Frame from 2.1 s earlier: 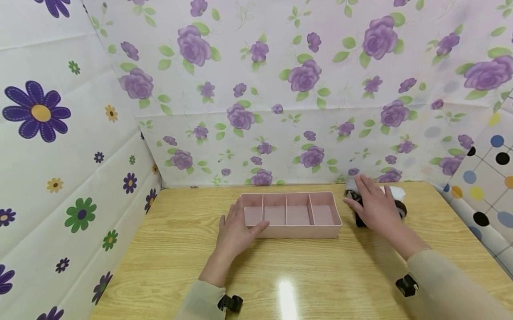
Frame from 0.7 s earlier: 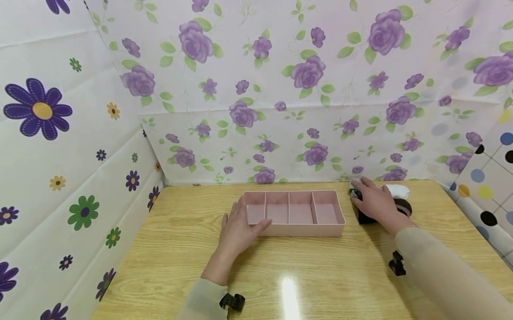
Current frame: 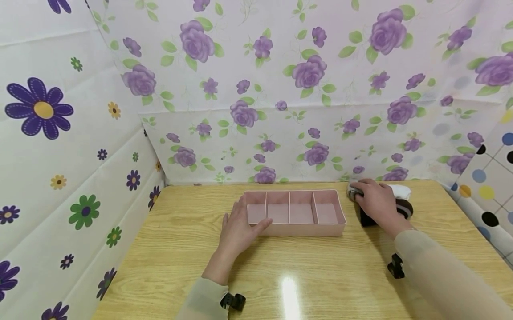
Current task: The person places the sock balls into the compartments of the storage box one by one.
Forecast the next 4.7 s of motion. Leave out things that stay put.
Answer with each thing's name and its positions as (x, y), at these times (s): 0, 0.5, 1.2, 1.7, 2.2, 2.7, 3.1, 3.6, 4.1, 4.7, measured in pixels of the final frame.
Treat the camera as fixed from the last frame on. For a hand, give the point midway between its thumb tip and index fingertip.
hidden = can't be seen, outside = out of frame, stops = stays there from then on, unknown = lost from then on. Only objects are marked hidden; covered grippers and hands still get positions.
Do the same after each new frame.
light grey sock ball: (355, 190) (355, 188) (355, 187) (354, 185) (354, 186) (353, 189) (350, 192) (340, 194) (330, 200) (325, 203)
right hand: (348, 189) (348, 186) (349, 185) (348, 183) (347, 188) (348, 190) (344, 193) (332, 197) (322, 203) (317, 207)

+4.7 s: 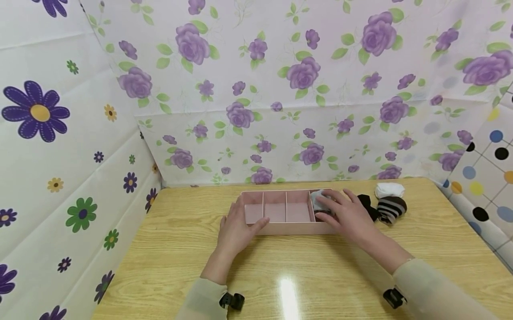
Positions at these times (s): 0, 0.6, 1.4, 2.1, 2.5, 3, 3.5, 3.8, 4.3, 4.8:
black sock ball: (366, 205) (366, 205) (366, 205) (366, 205) (362, 211) (361, 212) (359, 211) (359, 211) (359, 208) (356, 201)
right hand: (313, 205) (321, 199) (343, 193) (350, 204) (352, 210) (351, 210) (350, 211) (350, 210) (352, 204) (350, 198)

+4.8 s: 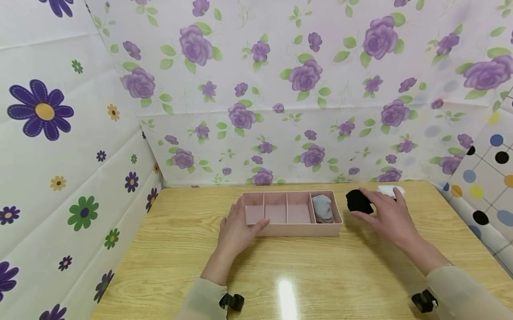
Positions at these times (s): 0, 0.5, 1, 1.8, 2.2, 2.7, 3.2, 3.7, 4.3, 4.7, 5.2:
black sock ball: (359, 202) (349, 198) (336, 196) (313, 200) (305, 203) (300, 205) (300, 205) (300, 206) (299, 212) stops
right hand: (351, 200) (342, 196) (329, 195) (307, 198) (298, 199) (293, 202) (293, 203) (292, 202) (293, 202) (296, 200) (309, 197)

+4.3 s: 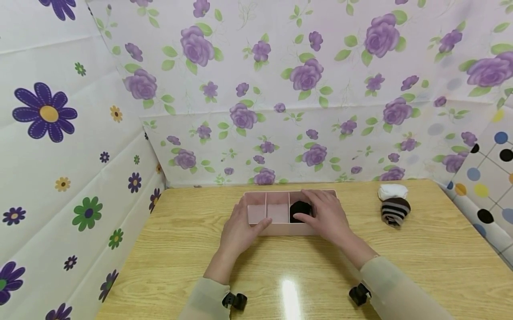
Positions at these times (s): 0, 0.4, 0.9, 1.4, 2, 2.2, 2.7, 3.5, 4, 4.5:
right hand: (295, 202) (298, 199) (310, 196) (331, 197) (357, 198) (366, 198) (380, 200) (385, 206) stops

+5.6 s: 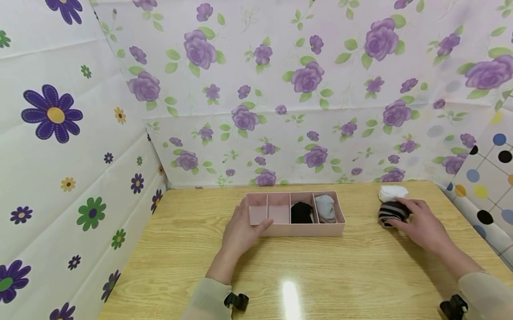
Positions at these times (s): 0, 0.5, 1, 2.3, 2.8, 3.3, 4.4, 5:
brown and grey striped sock ball: (394, 213) (389, 210) (380, 205) (343, 200) (326, 201) (311, 201) (285, 202) (279, 205)
right hand: (385, 207) (382, 204) (373, 200) (339, 196) (323, 196) (308, 196) (281, 197) (275, 200)

